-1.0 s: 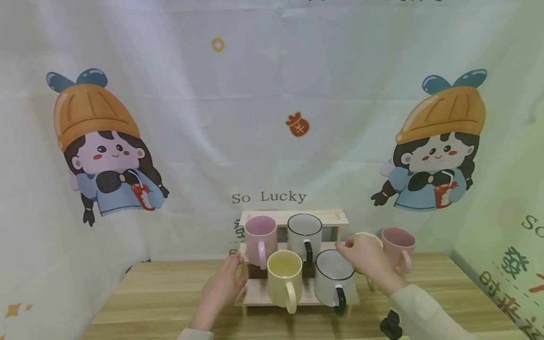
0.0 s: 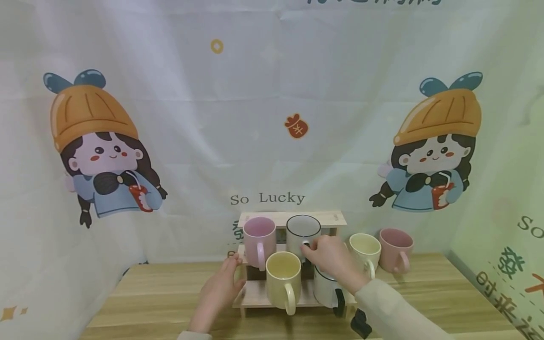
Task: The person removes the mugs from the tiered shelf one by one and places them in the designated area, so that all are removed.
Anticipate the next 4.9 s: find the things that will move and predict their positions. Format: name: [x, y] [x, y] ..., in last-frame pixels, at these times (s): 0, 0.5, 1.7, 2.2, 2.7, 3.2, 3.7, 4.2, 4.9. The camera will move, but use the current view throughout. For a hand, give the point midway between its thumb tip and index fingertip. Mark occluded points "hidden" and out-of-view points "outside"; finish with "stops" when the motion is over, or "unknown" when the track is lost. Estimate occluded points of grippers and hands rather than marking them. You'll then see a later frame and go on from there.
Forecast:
white mug with black rim and handle: [303, 236] [302, 235] [304, 235] [305, 233] [304, 228] [309, 223] [327, 223] [354, 227] [384, 241]
right hand: [300, 246] [294, 246] [300, 242] [302, 239] [303, 232] [309, 227] [325, 229] [349, 232] [377, 246]

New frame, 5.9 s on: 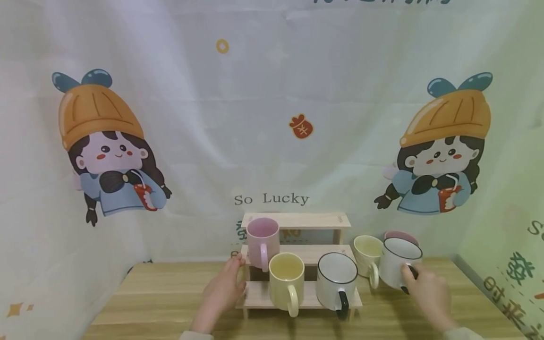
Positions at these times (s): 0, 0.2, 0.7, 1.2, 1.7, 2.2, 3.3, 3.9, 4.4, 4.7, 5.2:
white mug with black rim and handle: [400, 263] [397, 267] [393, 275] stops
right hand: [392, 265] [389, 268] [384, 275] [382, 278] [381, 283] [380, 282] [380, 277] [368, 269] [353, 263] [343, 262] [333, 260]

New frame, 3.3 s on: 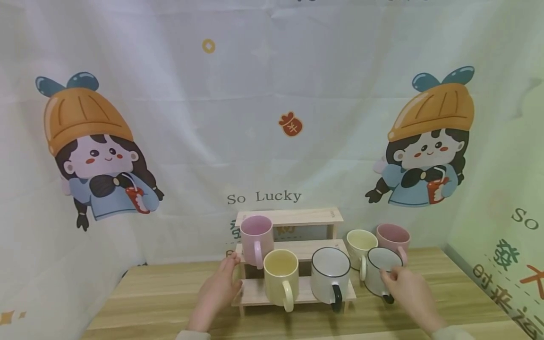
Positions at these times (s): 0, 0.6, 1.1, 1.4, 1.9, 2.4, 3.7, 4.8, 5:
right hand: [373, 270] [361, 263] [346, 257] [336, 257] [326, 255] [314, 255] [282, 248] [269, 244] [267, 243]

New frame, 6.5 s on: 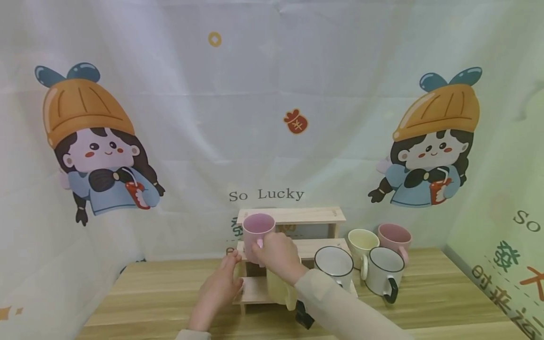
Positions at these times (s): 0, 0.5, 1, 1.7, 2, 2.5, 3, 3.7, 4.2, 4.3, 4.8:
light pink mug: [259, 236] [259, 236] [259, 236] [256, 237] [255, 235] [256, 231] [264, 224] [275, 221] [284, 219] [286, 219] [293, 218]
right hand: [253, 244] [251, 244] [252, 244] [254, 240] [254, 238] [257, 233] [266, 228] [276, 225] [284, 225] [286, 225] [293, 224]

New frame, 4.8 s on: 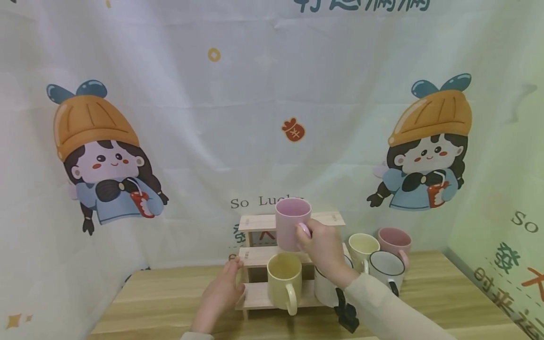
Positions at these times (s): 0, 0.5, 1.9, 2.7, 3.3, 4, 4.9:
light pink mug: [292, 223] [304, 223] [337, 225] [370, 233] [404, 239] [436, 254] [429, 272]
right hand: [293, 229] [304, 229] [335, 231] [368, 241] [401, 246] [430, 259] [423, 269]

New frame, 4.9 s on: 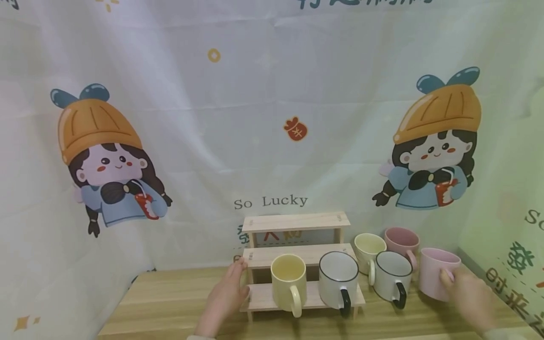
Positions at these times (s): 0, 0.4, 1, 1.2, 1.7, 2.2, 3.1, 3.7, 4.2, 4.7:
right hand: [432, 270] [429, 273] [423, 276] [422, 278] [418, 277] [418, 281] [404, 281] [387, 285] [370, 288] [353, 290]

